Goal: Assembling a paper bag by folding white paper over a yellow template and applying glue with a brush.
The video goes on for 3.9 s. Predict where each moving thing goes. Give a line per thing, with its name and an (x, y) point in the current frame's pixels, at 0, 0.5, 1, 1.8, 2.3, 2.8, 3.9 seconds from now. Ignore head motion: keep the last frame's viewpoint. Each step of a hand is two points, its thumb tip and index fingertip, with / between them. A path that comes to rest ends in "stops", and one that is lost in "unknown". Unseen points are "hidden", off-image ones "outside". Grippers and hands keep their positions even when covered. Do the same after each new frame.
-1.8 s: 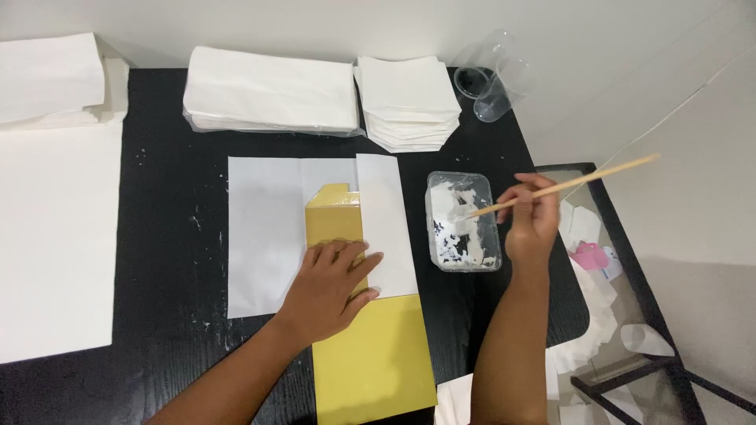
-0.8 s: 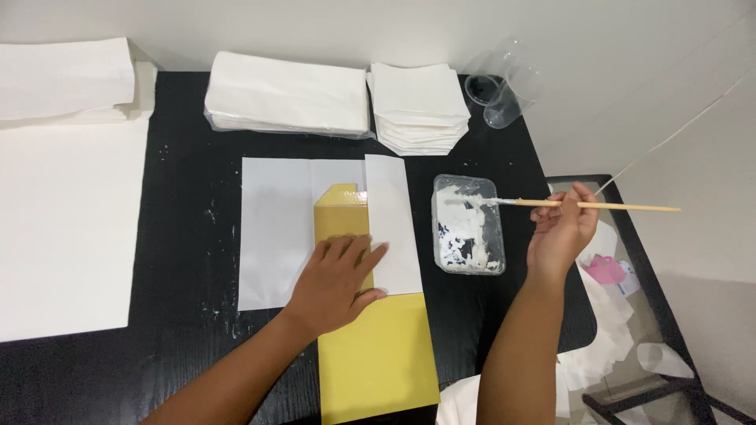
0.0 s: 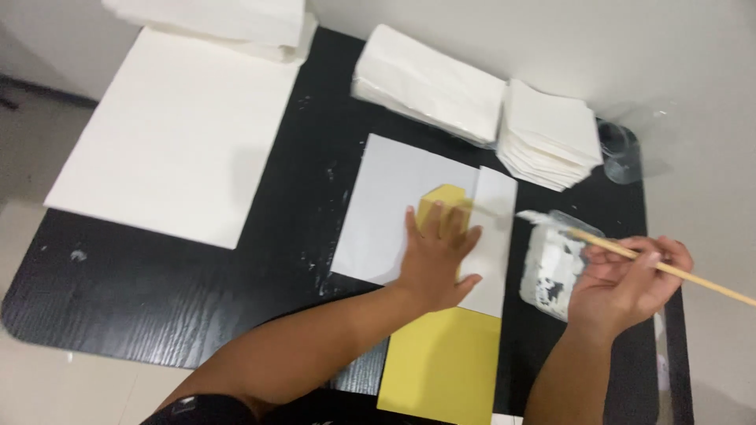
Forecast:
wooden glue brush: (638, 257) (465, 236) (455, 239) (456, 242) (446, 247) (452, 250) (420, 169)
white paper sheet: (404, 217) (400, 203) (399, 199) (393, 198) (398, 200) (396, 203) (373, 196)
yellow cardboard template: (444, 320) (429, 326) (423, 320) (418, 321) (419, 324) (417, 329) (428, 322)
left hand: (480, 278)/(478, 229) (409, 246)/(408, 236) (418, 246)/(396, 240) (403, 246)/(390, 224) (393, 258)/(379, 232) (387, 254)/(370, 220) (460, 269)/(449, 231)
right hand: (654, 252)/(659, 245) (420, 233)/(418, 220) (412, 223)/(412, 211) (406, 224)/(406, 211) (402, 223)/(404, 209) (396, 226)/(399, 214) (378, 197)/(378, 183)

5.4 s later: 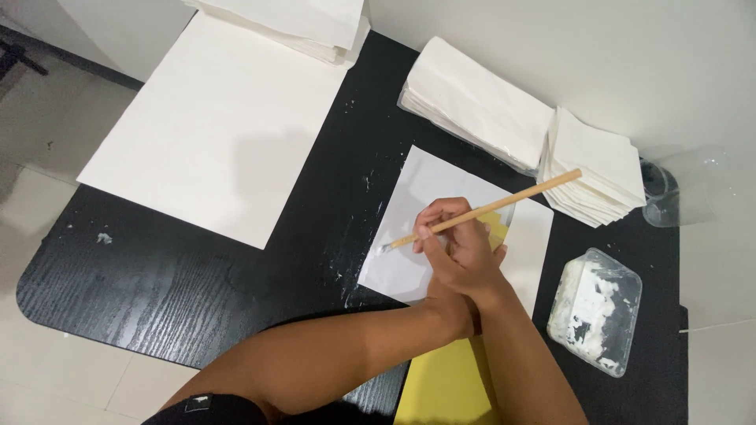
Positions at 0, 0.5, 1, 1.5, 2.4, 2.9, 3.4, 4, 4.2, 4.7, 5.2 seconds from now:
wooden glue brush: (480, 211) (500, 206) (480, 203) (504, 196) (463, 214) (517, 143) (474, 134) (501, 131) (494, 146) (483, 141) (482, 147)
white paper sheet: (409, 214) (416, 222) (412, 216) (419, 218) (412, 196) (426, 221) stops
left hand: (409, 253)/(413, 227) (459, 285)/(464, 248) (480, 296)/(487, 253) (477, 305)/(481, 252) (484, 306)/(483, 259) (497, 309)/(493, 252) (487, 310)/(492, 243) (489, 309)/(493, 241) (483, 308)/(487, 246) stops
right hand: (422, 228)/(423, 213) (440, 204)/(445, 192) (423, 222)/(426, 209) (447, 195)/(454, 183) (406, 235)/(402, 222) (458, 166)/(464, 150) (429, 155)/(438, 149) (447, 147)/(456, 141) (437, 161)/(446, 153) (428, 165)/(437, 154) (427, 171)/(435, 164)

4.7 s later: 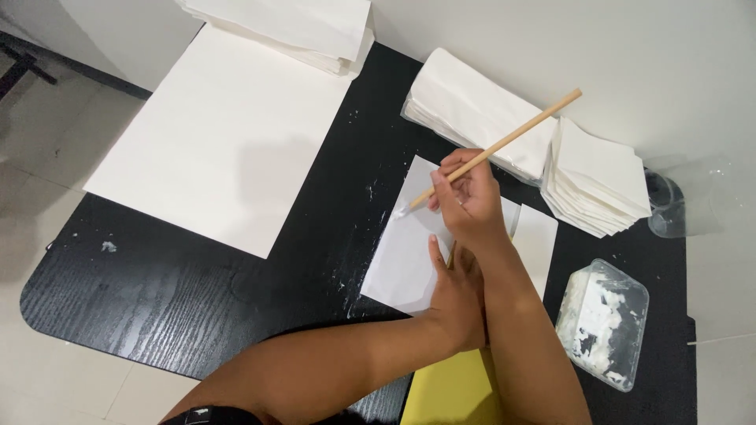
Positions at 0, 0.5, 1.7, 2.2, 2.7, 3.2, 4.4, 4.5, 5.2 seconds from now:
wooden glue brush: (488, 152) (487, 159) (512, 156) (499, 147) (498, 158) (483, 160) (528, 139) (519, 139) (536, 147)
left hand: (492, 320)/(493, 256) (492, 320)/(492, 259) (493, 323)/(495, 252) (493, 320)/(498, 252) (492, 323)/(494, 256) (490, 325)/(491, 263) (504, 334)/(504, 259) (499, 332)/(501, 259) (501, 327)/(499, 255)
right hand: (433, 176)/(442, 165) (432, 182)/(439, 175) (459, 155)/(466, 154) (447, 163)/(455, 159) (446, 173)/(452, 170) (431, 183)/(437, 177) (476, 146)/(484, 142) (468, 144)/(474, 142) (488, 138)/(497, 136)

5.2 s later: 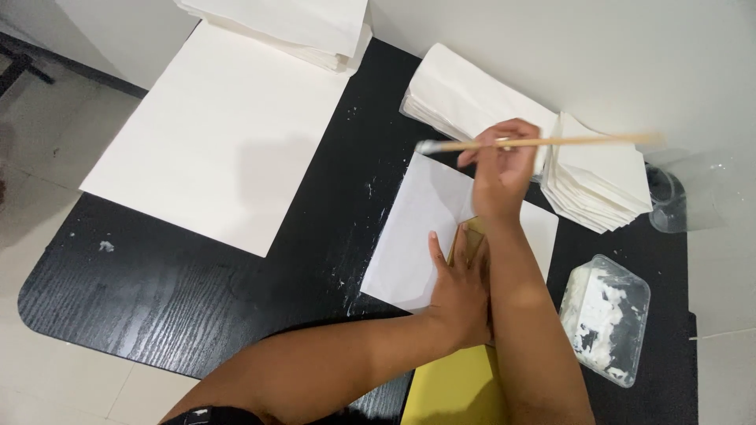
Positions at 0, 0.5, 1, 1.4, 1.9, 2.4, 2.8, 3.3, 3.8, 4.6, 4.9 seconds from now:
wooden glue brush: (537, 142) (516, 127) (516, 133) (531, 142) (538, 145) (533, 146) (523, 146) (525, 142) (529, 144) (642, 136) outside
white paper sheet: (446, 230) (447, 230) (446, 229) (447, 230) (449, 232) (448, 232) (449, 232) (449, 232) (448, 233) (447, 241) (451, 250)
yellow cardboard template: (456, 358) (456, 357) (456, 357) (456, 357) (457, 359) (456, 359) (456, 359) (456, 357) (456, 359) (466, 360) (472, 362)
left hand: (502, 323)/(501, 251) (496, 321)/(502, 252) (499, 322)/(502, 250) (488, 327)/(494, 254) (492, 323)/(494, 258) (494, 321)/(496, 258) (494, 318)/(494, 256) (495, 319)/(494, 258) (498, 320)/(498, 256) (513, 324)/(505, 262) (510, 321)/(505, 262)
right hand: (489, 133)/(498, 131) (470, 133)/(479, 133) (472, 134)/(480, 136) (484, 143)/(496, 144) (490, 141)/(498, 144) (489, 139)/(497, 143) (479, 136)/(488, 140) (483, 135)/(490, 141) (491, 139)/(500, 144) (590, 132)/(621, 101) (729, 245)/outside

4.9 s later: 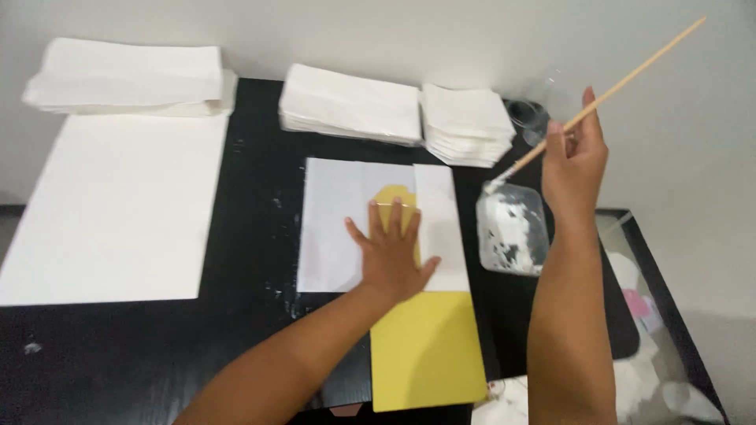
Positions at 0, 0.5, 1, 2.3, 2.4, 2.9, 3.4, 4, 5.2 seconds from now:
wooden glue brush: (594, 104) (538, 191) stops
white paper sheet: (366, 224) (367, 227) (366, 227) (362, 228) (363, 226) (364, 229) (366, 229) (375, 235) (417, 225)
left hand: (434, 261)/(415, 216) (437, 260)/(416, 216) (426, 256)/(416, 215) (351, 165)/(344, 147) (340, 166)/(334, 151) (341, 204)/(306, 158) (337, 213)/(304, 169) (390, 319)/(330, 217) (413, 274)/(399, 218)
right hand: (557, 131)/(592, 96) (525, 199)/(566, 172) (435, 231)/(425, 188) (429, 211)/(433, 179) (429, 211)/(435, 179) (429, 209)/(437, 176) (428, 208)/(437, 175) (431, 206)/(439, 176) (438, 219)/(439, 181)

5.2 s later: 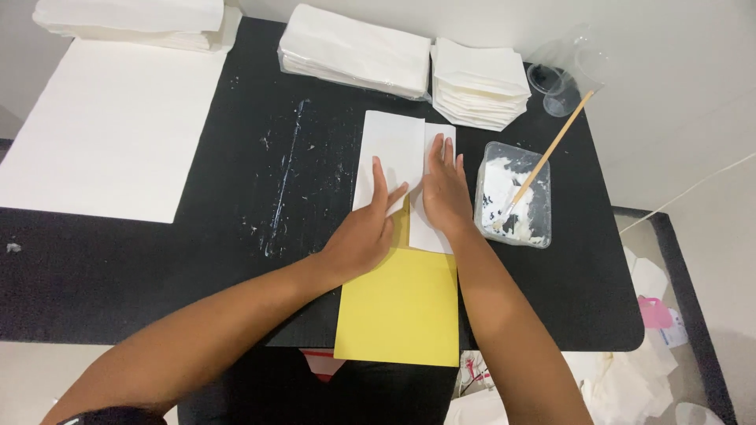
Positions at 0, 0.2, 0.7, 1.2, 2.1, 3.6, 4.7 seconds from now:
white paper sheet: (404, 177) (406, 177) (403, 178) (403, 180) (407, 182) (374, 179) (374, 178)
yellow cardboard template: (400, 262) (400, 262) (400, 262) (400, 262) (403, 260) (367, 257) (367, 259)
left hand: (387, 221)/(378, 159) (392, 227)/(402, 172) (402, 241)/(409, 189) (414, 273)/(418, 210) (427, 176)/(428, 152) (402, 187)/(400, 154) (386, 213)/(391, 175)
right hand: (432, 178)/(437, 139) (428, 175)/(437, 138) (428, 168)/(437, 139) (429, 164)/(440, 131) (439, 154)/(443, 149) (408, 177)/(411, 153) (411, 176)/(410, 152)

